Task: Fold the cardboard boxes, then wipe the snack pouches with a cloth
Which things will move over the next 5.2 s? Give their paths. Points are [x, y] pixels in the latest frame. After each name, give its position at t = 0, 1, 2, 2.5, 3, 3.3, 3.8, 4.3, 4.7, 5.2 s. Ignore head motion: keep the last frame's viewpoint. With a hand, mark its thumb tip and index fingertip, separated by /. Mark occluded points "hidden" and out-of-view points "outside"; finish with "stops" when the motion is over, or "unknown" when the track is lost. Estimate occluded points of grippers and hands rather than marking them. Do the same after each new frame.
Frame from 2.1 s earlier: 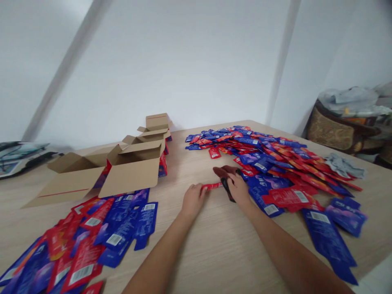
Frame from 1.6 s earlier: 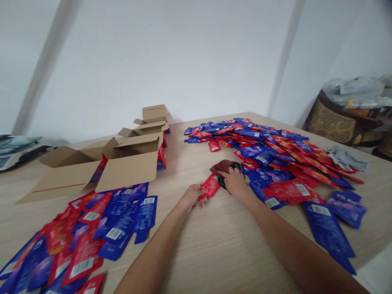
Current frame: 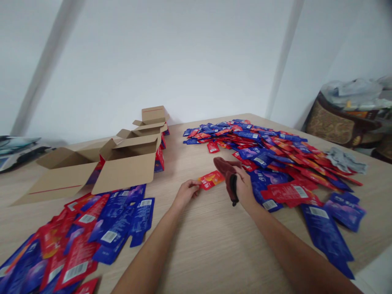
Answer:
brown and black cloth: hidden [228, 175] [228, 176] [227, 175] [228, 173] [227, 173] [228, 171] [210, 188] [225, 172] [204, 184]
red snack pouch: [211, 180] [192, 196] [142, 217] [116, 228] stops
red snack pouch: [213, 148] [213, 148] [213, 148] [213, 148] [213, 148] [213, 148] [213, 148] [211, 166] [209, 192] hidden
left hand: [199, 189]/[200, 185] [205, 204]/[210, 192] [124, 227]/[136, 209] [209, 165]/[207, 157] [215, 165]/[216, 158] [212, 168]/[212, 160] [218, 161]/[218, 155] [201, 214]/[209, 207] [207, 210]/[207, 194] [198, 187]/[202, 188]

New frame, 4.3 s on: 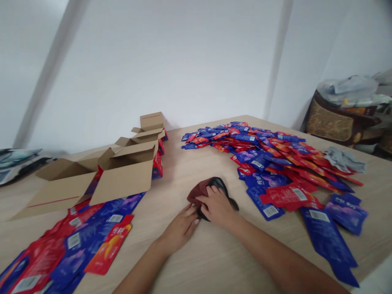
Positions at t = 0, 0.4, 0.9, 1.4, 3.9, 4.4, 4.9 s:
brown and black cloth: [208, 193] [223, 176] [202, 190] [202, 195] [227, 167] [228, 168] [207, 183]
red snack pouch: [209, 171] [207, 197] hidden hidden [125, 234] stops
left hand: [199, 221]/[207, 213] [205, 216]/[205, 200] [196, 192]/[200, 193] [198, 200]/[201, 194] unknown
right hand: [206, 198]/[199, 191] [218, 185]/[215, 179] [204, 198]/[196, 185] [204, 202]/[195, 190] [228, 175]/[224, 165] [229, 174]/[226, 164] [207, 193]/[201, 183]

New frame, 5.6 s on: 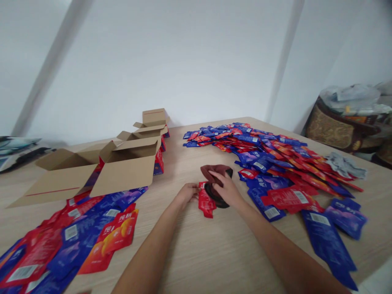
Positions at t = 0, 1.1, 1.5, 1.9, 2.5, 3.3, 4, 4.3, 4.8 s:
brown and black cloth: [216, 179] [202, 195] [228, 179] [206, 190] [216, 188] [211, 179] [219, 187] [232, 173] [226, 178]
red snack pouch: [206, 200] [193, 181] [206, 199] [201, 209] [187, 196] [136, 225] stops
red snack pouch: [248, 174] [248, 174] [248, 174] [248, 174] [248, 174] [248, 174] [220, 157] [205, 184] [208, 193]
left hand: [202, 192]/[203, 191] [193, 178]/[208, 181] [204, 182]/[213, 185] [198, 181]/[206, 182] [186, 182]/[182, 176] [246, 175]/[247, 172] [210, 158]/[211, 161] [196, 181]/[198, 186] [202, 191]/[201, 197]
right hand: [215, 187]/[208, 176] [203, 204]/[194, 190] [224, 183]/[220, 172] [208, 202]/[198, 198] [223, 194]/[215, 192] [214, 188]/[208, 181] [217, 188]/[211, 181] [234, 177]/[229, 167] [223, 185]/[218, 178]

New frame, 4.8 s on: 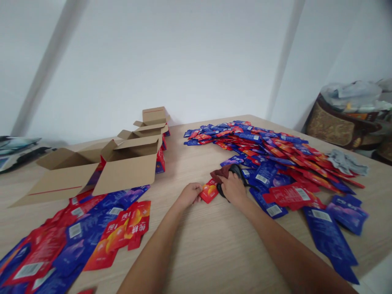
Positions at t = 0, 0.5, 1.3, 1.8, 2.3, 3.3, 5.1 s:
brown and black cloth: [228, 176] [211, 210] [212, 187] [212, 194] [224, 185] [234, 169] [212, 187]
red snack pouch: [209, 191] [209, 182] [214, 181] [217, 179] [208, 177] [132, 216] [132, 216]
left hand: [204, 189]/[203, 195] [199, 185]/[200, 189] [205, 187]/[207, 184] [204, 190]/[206, 190] [205, 189]/[209, 179] [231, 168]/[234, 169] [204, 195]/[205, 186]
right hand: [225, 182]/[220, 176] [212, 212]/[203, 216] [208, 200]/[201, 184] [208, 203]/[201, 194] [225, 186]/[215, 186] [236, 174]/[232, 164] [209, 197]/[202, 190]

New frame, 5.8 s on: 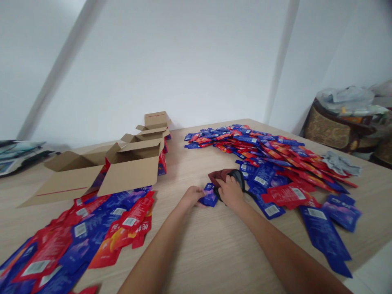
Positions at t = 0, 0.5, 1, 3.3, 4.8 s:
brown and black cloth: [226, 180] [211, 200] [208, 190] [235, 165] [223, 173]
blue snack pouch: [209, 195] [206, 182] [200, 176] [147, 209] [147, 209]
left hand: [211, 193]/[209, 195] [204, 192]/[203, 191] [203, 187]/[204, 183] unknown
right hand: [221, 188]/[217, 180] [212, 207]/[204, 211] [211, 197]/[201, 190] [236, 175]/[232, 165] [224, 183]/[218, 173]

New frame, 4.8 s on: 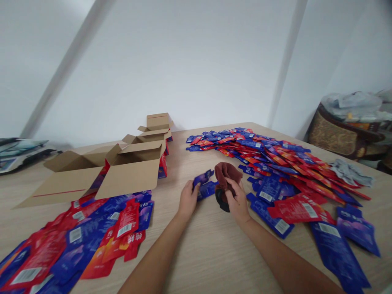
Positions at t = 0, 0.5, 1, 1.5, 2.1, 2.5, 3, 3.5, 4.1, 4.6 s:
brown and black cloth: [227, 180] [230, 182] [225, 187] [214, 193] [228, 188] [232, 188] [214, 211] [215, 189] [230, 186] [217, 209]
blue snack pouch: [202, 179] [199, 186] [206, 196] [203, 202] [208, 196] [208, 195] [205, 184] [203, 199] [215, 179] [212, 185]
left hand: [199, 185]/[201, 182] [192, 185]/[193, 186] [206, 197]/[206, 192] [206, 197]/[206, 191] [208, 196]/[205, 192] [207, 195]/[204, 192] [196, 187]/[199, 185] [207, 202]/[207, 191] [206, 197]/[206, 187] [202, 194]/[204, 188]
right hand: [227, 190]/[221, 180] [225, 190]/[220, 182] [220, 196]/[213, 187] [213, 203]/[204, 189] [219, 195]/[214, 188] [223, 195]/[219, 187] [216, 210]/[203, 208] [217, 200]/[209, 190] [225, 192]/[221, 181] [221, 206]/[211, 209]

